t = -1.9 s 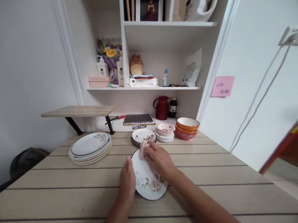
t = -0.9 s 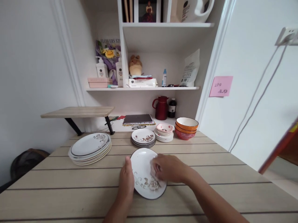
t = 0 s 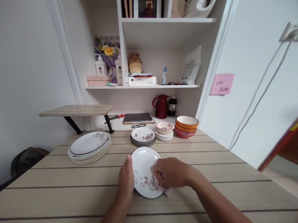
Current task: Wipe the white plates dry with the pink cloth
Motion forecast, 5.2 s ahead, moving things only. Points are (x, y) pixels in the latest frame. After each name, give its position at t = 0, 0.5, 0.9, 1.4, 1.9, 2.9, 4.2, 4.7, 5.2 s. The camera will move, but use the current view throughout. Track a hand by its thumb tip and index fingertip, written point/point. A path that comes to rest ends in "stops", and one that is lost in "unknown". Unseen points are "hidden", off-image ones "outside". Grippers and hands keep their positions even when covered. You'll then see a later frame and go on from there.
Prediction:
pink cloth: (157, 178) (143, 152) (148, 171) (146, 149) (145, 192) (154, 176) (140, 169) (140, 151) (158, 163)
right hand: (163, 182)/(161, 180) (147, 159)/(145, 156) (153, 174)/(151, 172) (148, 156)/(146, 154) (158, 200)/(153, 207) (164, 184)/(160, 185) (151, 174)/(147, 175) (147, 166)/(138, 157) (163, 165)/(158, 162)

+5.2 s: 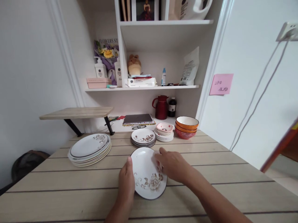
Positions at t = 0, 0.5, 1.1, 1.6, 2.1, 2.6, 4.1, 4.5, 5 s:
pink cloth: (158, 165) (147, 155) (146, 158) (142, 168) (137, 158) (150, 157) (148, 154) (137, 156) (153, 177)
right hand: (163, 167)/(158, 163) (152, 164)/(148, 157) (150, 164)/(146, 151) (146, 170)/(141, 159) (141, 162)/(136, 154) (156, 160)/(151, 152) (153, 159)/(149, 150) (139, 166)/(129, 158) (159, 179)/(152, 178)

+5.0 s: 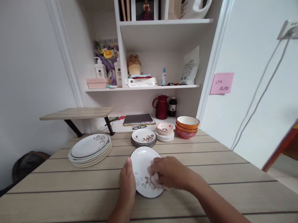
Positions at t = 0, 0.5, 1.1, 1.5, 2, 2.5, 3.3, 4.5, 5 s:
pink cloth: (155, 177) (154, 168) (148, 162) (152, 169) (152, 155) (137, 164) (154, 177) (145, 186) (152, 181)
right hand: (160, 179)/(153, 178) (161, 170)/(155, 163) (154, 173)/(144, 148) (154, 164)/(152, 145) (159, 158)/(152, 149) (143, 168)/(133, 163) (160, 180)/(153, 180) (155, 186)/(140, 191) (159, 182)/(149, 181)

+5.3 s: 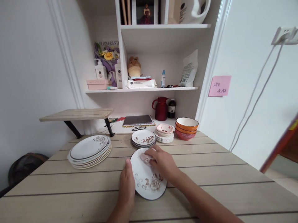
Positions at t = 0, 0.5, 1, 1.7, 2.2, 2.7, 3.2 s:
pink cloth: (146, 159) (139, 173) (155, 179) (155, 184) (156, 152) (139, 159) (140, 185)
right hand: (153, 162)/(145, 157) (148, 173)/(137, 170) (162, 180)/(154, 177) (161, 183)/(154, 181) (160, 157)/(158, 151) (146, 167)/(137, 157) (148, 192)/(141, 198)

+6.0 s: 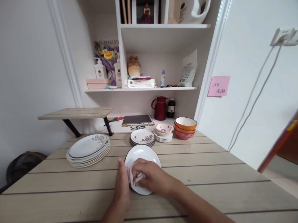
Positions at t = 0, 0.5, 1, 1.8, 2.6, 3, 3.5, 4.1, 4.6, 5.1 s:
pink cloth: (135, 176) (154, 163) (139, 157) (137, 158) (139, 160) (157, 178) (146, 156) (137, 171) (144, 155) (148, 197)
white floral plate with dark rim: (143, 170) (146, 173) (148, 175) hidden (147, 175) (149, 175) (149, 175) (146, 173) (149, 175) (148, 175)
left hand: (123, 157)/(135, 159) (129, 157)/(136, 161) (130, 158)/(137, 161) unknown
right hand: (139, 183)/(134, 180) (160, 167)/(155, 167) (145, 163)/(141, 161) (143, 163)/(139, 161) (146, 165)/(141, 161) (162, 185)/(158, 179) (151, 161)/(147, 158) (144, 176)/(139, 170) (146, 160)/(146, 155) (156, 201)/(150, 204)

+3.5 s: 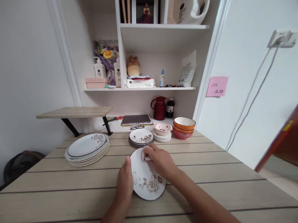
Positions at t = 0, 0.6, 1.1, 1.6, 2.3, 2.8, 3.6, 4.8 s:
pink cloth: (145, 155) (136, 169) (143, 154) (146, 195) (136, 155) (154, 169) (145, 191) (157, 160)
left hand: (131, 156)/(138, 161) (124, 157)/(134, 161) (128, 157)/(137, 161) (128, 157)/(136, 161) (129, 156)/(137, 158) (125, 156)/(135, 161) (124, 157)/(136, 161) (133, 157)/(135, 160)
right hand: (150, 160)/(146, 158) (142, 175)/(138, 169) (145, 159)/(144, 154) (154, 200)/(149, 202) (141, 169)/(135, 165) (161, 173)/(159, 175) (155, 197)/(153, 199) (163, 163)/(159, 163)

